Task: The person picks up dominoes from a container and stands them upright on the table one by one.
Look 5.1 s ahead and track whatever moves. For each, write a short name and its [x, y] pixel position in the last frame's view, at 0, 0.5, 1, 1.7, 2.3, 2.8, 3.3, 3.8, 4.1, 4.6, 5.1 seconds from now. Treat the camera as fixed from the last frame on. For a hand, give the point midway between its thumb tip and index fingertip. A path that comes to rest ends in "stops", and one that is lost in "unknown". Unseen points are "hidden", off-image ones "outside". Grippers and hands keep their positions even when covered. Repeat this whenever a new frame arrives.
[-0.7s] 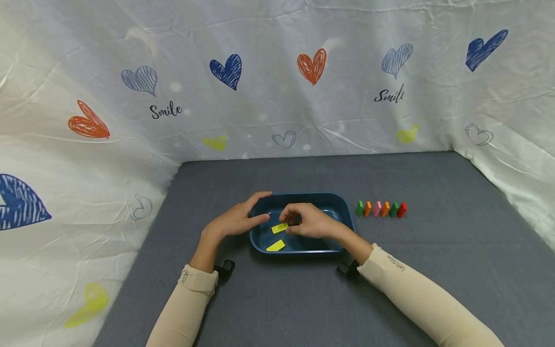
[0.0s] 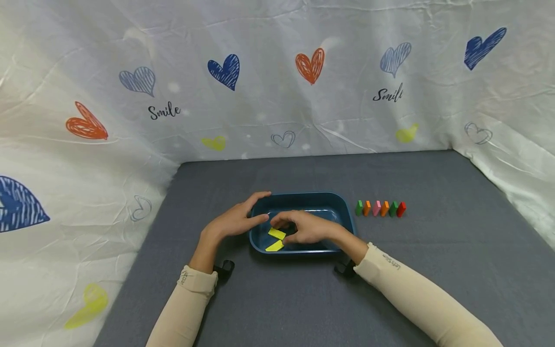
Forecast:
yellow domino: [277, 233] hidden hidden hidden hidden hidden [291, 247] [294, 246] [293, 247] [295, 247] [306, 233]
yellow domino: [275, 246] [281, 249] [281, 249] [282, 249] [282, 249] [286, 249] stops
right hand: [274, 234] [277, 243] [278, 244] [281, 246] [282, 243] [283, 244] [287, 241] [289, 242] [289, 244] [291, 246] [303, 233]

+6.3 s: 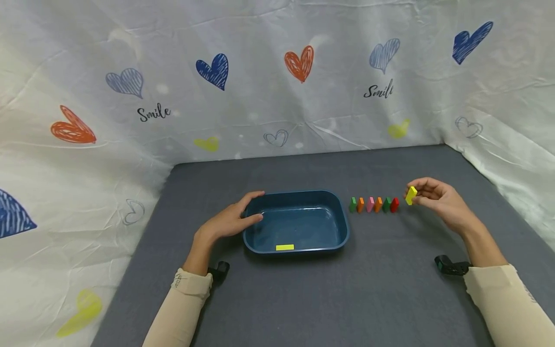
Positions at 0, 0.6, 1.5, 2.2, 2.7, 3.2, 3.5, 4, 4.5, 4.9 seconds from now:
yellow domino: [411, 196] [406, 204] stops
right hand: [407, 193] [403, 202] [404, 203] [358, 193] [310, 211] [287, 222] [281, 230] [276, 240] stops

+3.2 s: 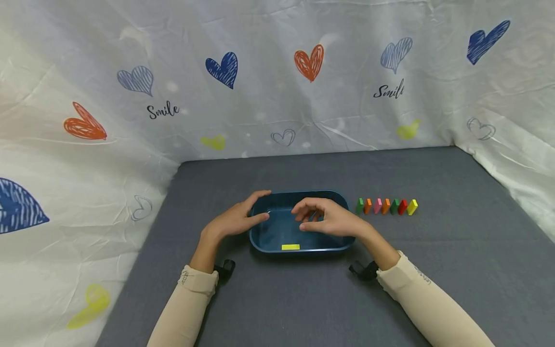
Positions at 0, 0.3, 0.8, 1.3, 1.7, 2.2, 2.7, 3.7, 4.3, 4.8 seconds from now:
yellow domino: [290, 248] [290, 248] [290, 248] [290, 248] [289, 248] [289, 249] [286, 245] [288, 247] [296, 239] [334, 209]
right hand: [294, 222] [287, 230] [282, 239] [282, 244] [283, 243] [285, 240] [285, 239] [286, 242] [294, 240] [333, 213]

